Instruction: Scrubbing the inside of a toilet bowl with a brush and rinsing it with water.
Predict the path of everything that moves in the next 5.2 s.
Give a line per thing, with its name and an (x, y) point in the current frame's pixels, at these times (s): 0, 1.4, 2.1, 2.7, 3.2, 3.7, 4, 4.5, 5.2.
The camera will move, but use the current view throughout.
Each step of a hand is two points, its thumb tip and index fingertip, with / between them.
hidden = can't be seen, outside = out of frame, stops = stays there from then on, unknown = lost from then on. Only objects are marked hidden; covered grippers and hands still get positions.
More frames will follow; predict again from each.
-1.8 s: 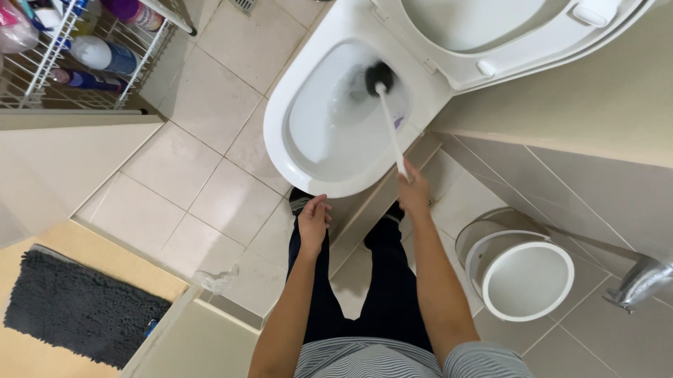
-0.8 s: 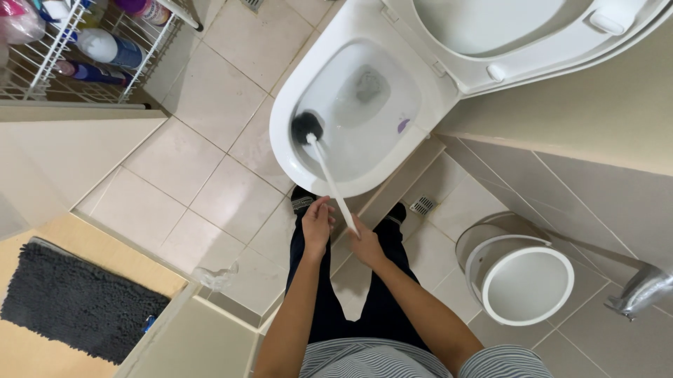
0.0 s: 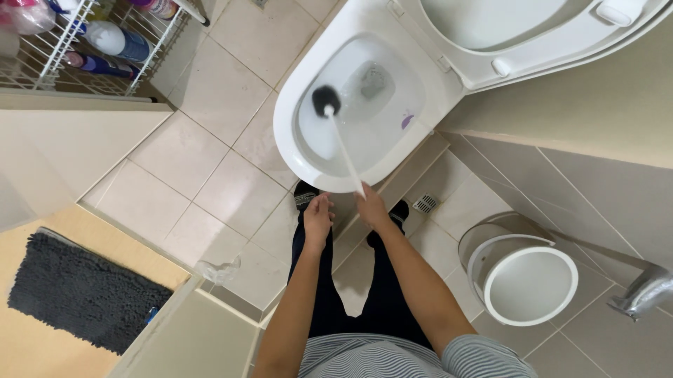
toilet brush with white handle and black bristles: (343, 149) (395, 162) (355, 175) (380, 98) (337, 169) (327, 155) (352, 122) (339, 137) (359, 170)
right hand: (357, 191)/(358, 181) (414, 194)/(415, 186) (385, 205)/(386, 193) (397, 123)/(392, 117) (361, 214)/(361, 193) (345, 204)/(348, 182) (360, 166)/(366, 150) (353, 187)/(358, 168) (371, 219)/(376, 200)

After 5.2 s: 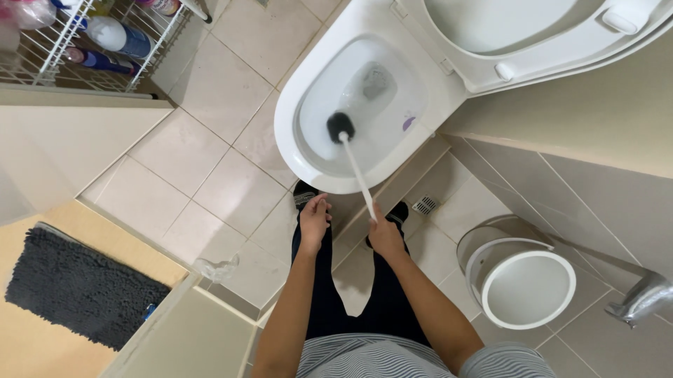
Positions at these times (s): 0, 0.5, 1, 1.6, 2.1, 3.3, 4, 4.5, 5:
toilet brush with white handle and black bristles: (359, 174) (358, 182) (361, 183) (365, 181) (354, 181) (368, 118) (345, 134) (337, 149) (348, 173)
right hand: (369, 224)/(374, 205) (382, 224)/(383, 203) (393, 210)/(388, 192) (399, 204)/(392, 189) (390, 217)/(383, 198) (373, 154)/(370, 146) (357, 185)/(360, 169) (352, 200)/(358, 182) (367, 219)/(371, 198)

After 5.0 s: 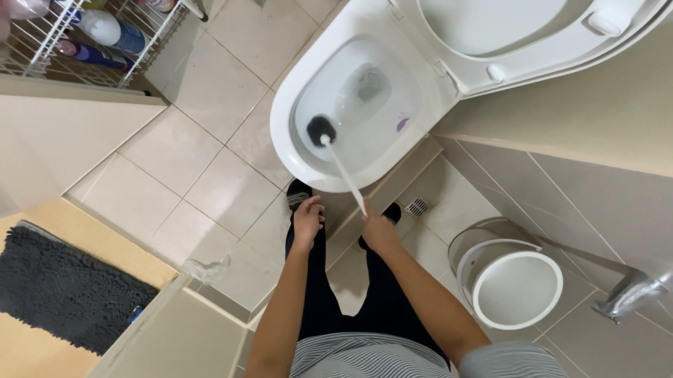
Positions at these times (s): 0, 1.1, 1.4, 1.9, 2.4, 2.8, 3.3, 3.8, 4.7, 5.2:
toilet brush with white handle and black bristles: (344, 172) (382, 164) (327, 181) (349, 180) (320, 163) (324, 172) (318, 165) (354, 122) (366, 125) (380, 143)
left hand: (317, 205)/(320, 198) (298, 209)/(301, 202) (288, 215)/(292, 207) (296, 216)/(300, 209) (295, 226)/(300, 219) (298, 224)/(303, 216) (299, 217)/(304, 210) (302, 209)/(308, 204) (302, 207)/(307, 201) (302, 204)/(308, 198)
right hand: (362, 218)/(366, 197) (391, 187)/(394, 185) (339, 210)/(345, 198) (363, 214)/(366, 198) (332, 205)/(338, 186) (340, 215)/(343, 194) (329, 217)/(336, 196) (353, 170)/(363, 154) (368, 175)/(377, 160) (373, 194)/(382, 183)

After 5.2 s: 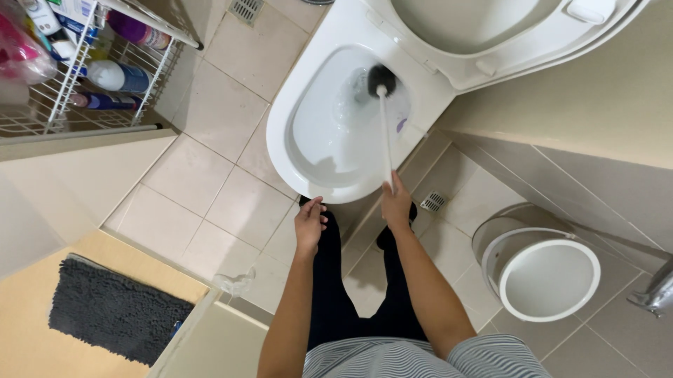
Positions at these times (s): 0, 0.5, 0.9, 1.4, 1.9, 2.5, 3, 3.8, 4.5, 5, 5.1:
toilet brush with white handle and black bristles: (386, 133) (376, 118) (357, 170) (379, 177) (365, 192) (341, 186) (323, 191) (323, 169) (330, 163) (357, 186) (385, 170)
right hand: (386, 185)/(393, 173) (382, 170)/(390, 156) (387, 210)/(388, 194) (409, 202)/(404, 188) (395, 221)/(391, 202) (372, 226)/(368, 204) (348, 248)/(350, 222) (345, 220)/(348, 197) (347, 213)/(351, 191) (393, 227)/(388, 204) (418, 207)/(411, 182)

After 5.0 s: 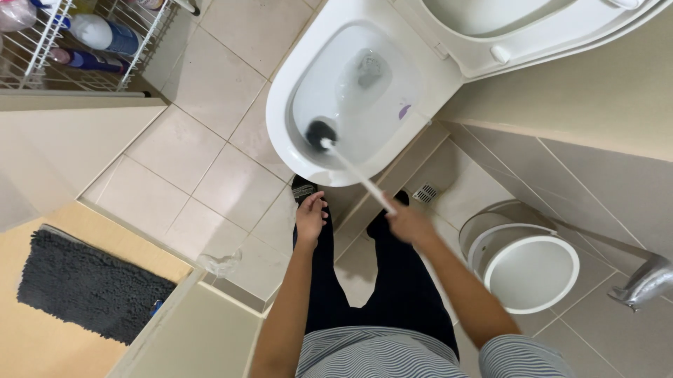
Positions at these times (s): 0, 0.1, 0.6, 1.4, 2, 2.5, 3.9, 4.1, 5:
toilet brush with white handle and black bristles: (356, 173) (387, 159) (363, 173) (347, 124) (338, 152) (331, 159) (329, 135) (328, 135) (330, 158)
right hand: (390, 218)/(387, 194) (417, 199)/(412, 174) (389, 211)/(385, 189) (352, 173)/(361, 151) (360, 196)/(362, 171) (358, 208)/(357, 182) (344, 186)/(347, 163) (341, 190)/(346, 164) (346, 197)/(348, 178)

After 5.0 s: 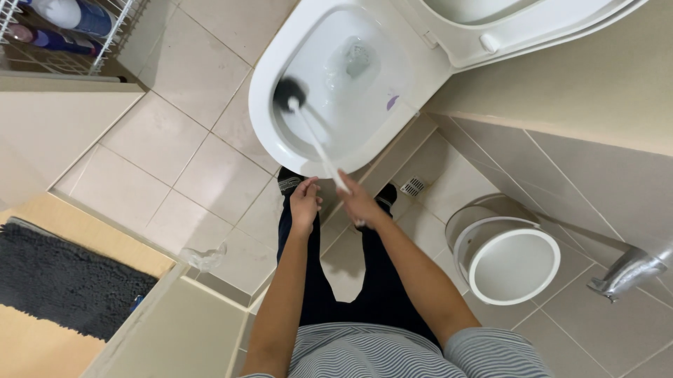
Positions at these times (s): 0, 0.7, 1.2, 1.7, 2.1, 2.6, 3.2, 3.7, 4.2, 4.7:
toilet brush with white handle and black bristles: (321, 151) (326, 169) (330, 139) (347, 110) (366, 153) (396, 131) (381, 147) (351, 166) (334, 132) (335, 120)
right hand: (337, 191)/(339, 171) (348, 217)/(350, 192) (351, 192)/(353, 166) (354, 166)/(362, 143) (381, 204)/(381, 180) (415, 178)/(413, 152) (408, 185)/(405, 163) (382, 210)/(380, 186) (357, 177)/(359, 161) (349, 168)/(354, 150)

